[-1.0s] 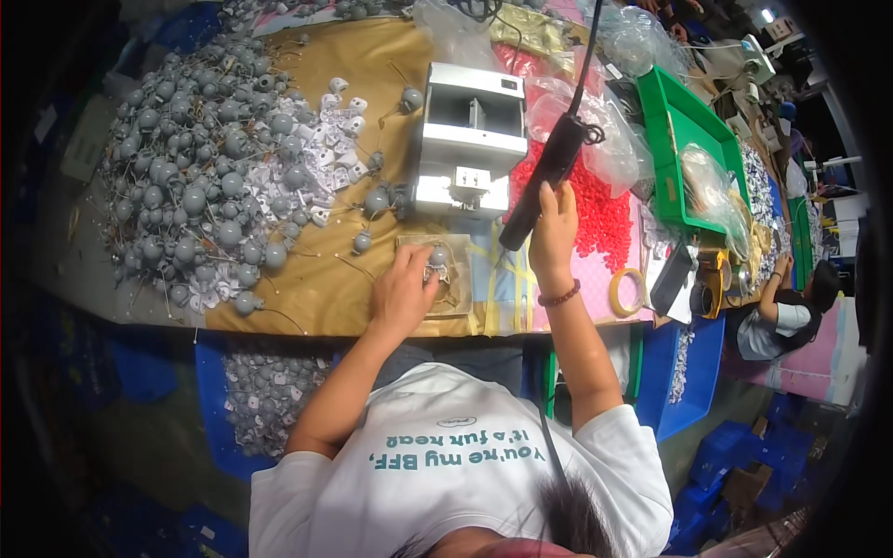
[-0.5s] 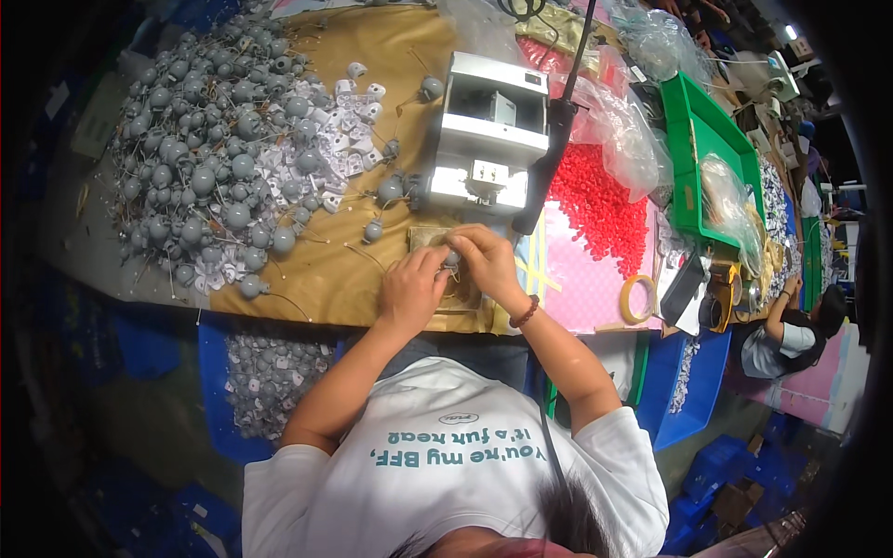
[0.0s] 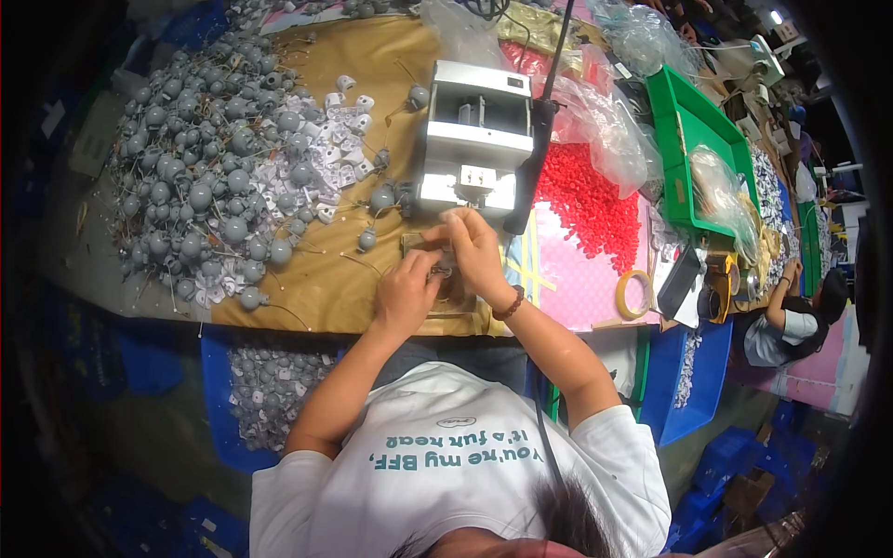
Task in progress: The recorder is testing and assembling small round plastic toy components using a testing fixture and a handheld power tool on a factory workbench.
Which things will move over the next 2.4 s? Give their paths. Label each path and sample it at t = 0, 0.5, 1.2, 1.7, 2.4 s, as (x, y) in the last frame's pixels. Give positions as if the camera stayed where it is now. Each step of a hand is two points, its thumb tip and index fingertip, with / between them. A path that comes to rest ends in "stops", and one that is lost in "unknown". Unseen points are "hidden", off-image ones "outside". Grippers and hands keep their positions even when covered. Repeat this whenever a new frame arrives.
grey ball toy assembly with wire: (445, 262) (309, 420) hidden hidden hidden
left hand: (437, 281)/(436, 258) (316, 427)/(311, 415) (348, 178)/(348, 171) (423, 273)/(436, 256) (423, 268)/(419, 236)
right hand: (451, 218)/(441, 218) (560, 225)/(561, 220) (571, 224)/(571, 221) (565, 229)/(568, 226) (447, 283)/(443, 273)

